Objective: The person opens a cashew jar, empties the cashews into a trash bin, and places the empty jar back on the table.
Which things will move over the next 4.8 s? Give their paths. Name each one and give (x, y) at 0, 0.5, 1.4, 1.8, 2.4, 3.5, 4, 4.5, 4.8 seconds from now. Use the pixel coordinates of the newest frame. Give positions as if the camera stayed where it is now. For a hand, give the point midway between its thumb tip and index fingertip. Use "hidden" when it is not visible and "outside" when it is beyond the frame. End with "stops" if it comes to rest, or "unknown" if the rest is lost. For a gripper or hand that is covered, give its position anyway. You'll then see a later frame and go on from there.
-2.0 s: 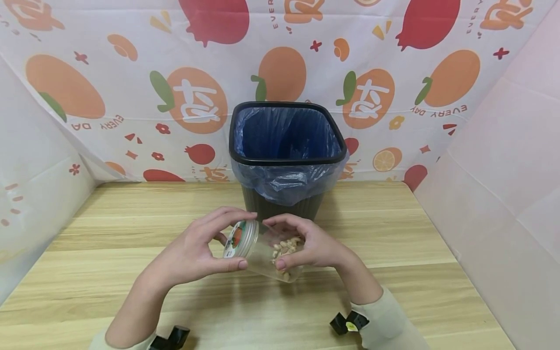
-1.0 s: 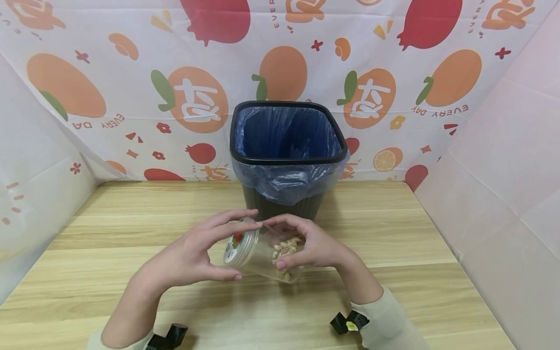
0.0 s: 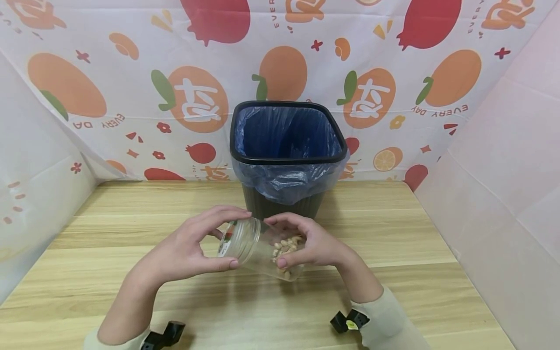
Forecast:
round jar lid with colorful label: (235, 240) (222, 238) (196, 222) (193, 223) (187, 229) (179, 236) (177, 241) (174, 243) (173, 244)
left hand: (229, 242) (219, 239) (200, 228) (192, 232) (185, 237) (176, 243) (174, 247) (171, 250) (170, 252)

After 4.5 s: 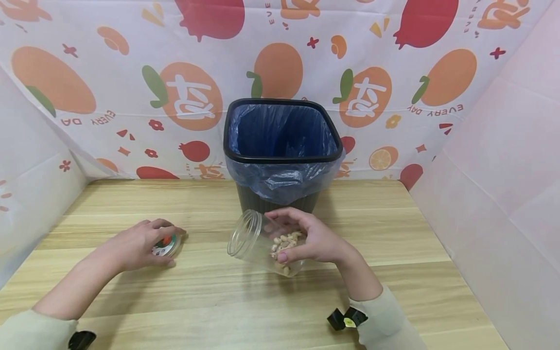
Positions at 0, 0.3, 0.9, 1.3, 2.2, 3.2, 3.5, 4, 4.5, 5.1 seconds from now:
clear plastic jar: (266, 245) (266, 245) (267, 245) (266, 245) (267, 245) (267, 246) (268, 246) (267, 245) (283, 236) (336, 190)
cashews: (285, 247) (285, 247) (286, 246) (285, 246) (287, 247) (286, 248) (286, 248) (286, 247) (297, 244) (346, 205)
left hand: (164, 251) (163, 253) (164, 253) (164, 253) (168, 235) (229, 163) (236, 165) stops
right hand: (256, 237) (256, 237) (258, 237) (257, 237) (257, 238) (257, 238) (257, 238) (256, 238) (274, 230) (328, 183)

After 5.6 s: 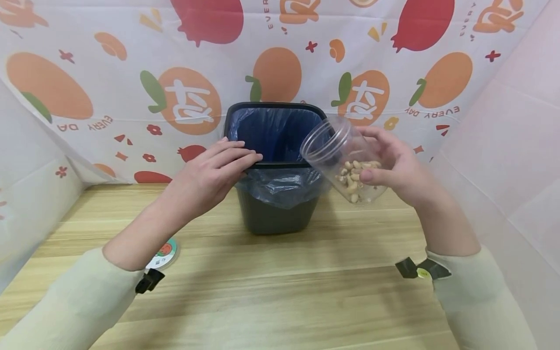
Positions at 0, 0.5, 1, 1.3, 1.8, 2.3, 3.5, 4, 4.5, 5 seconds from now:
clear plastic jar: (345, 161) (344, 139) (339, 129) (340, 123) (334, 121) (327, 118) (314, 119) (310, 119) (306, 121) (305, 123)
cashews: (355, 178) (351, 160) (348, 151) (348, 148) (345, 144) (340, 140) (331, 137) (328, 134) (314, 137) (314, 137)
right hand: (339, 153) (341, 130) (334, 118) (333, 113) (322, 109) (314, 107) (299, 107) (294, 109) (289, 112) (286, 114)

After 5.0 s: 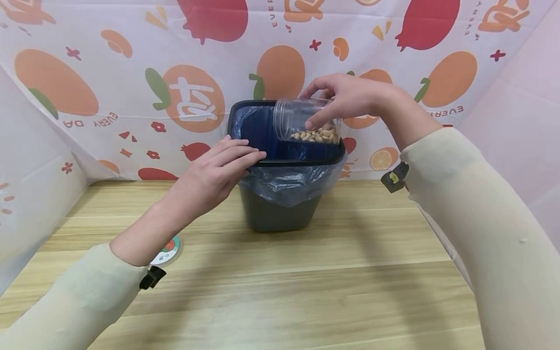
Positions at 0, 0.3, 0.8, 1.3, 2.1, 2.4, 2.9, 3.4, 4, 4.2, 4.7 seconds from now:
clear plastic jar: (308, 122) (308, 121) (310, 119) (312, 116) (314, 113) (316, 114) (315, 111) (315, 110) (317, 110) stops
cashews: (318, 135) (318, 134) (321, 131) (312, 131) (310, 130) (311, 131) (304, 132) (305, 130) hidden hidden hidden

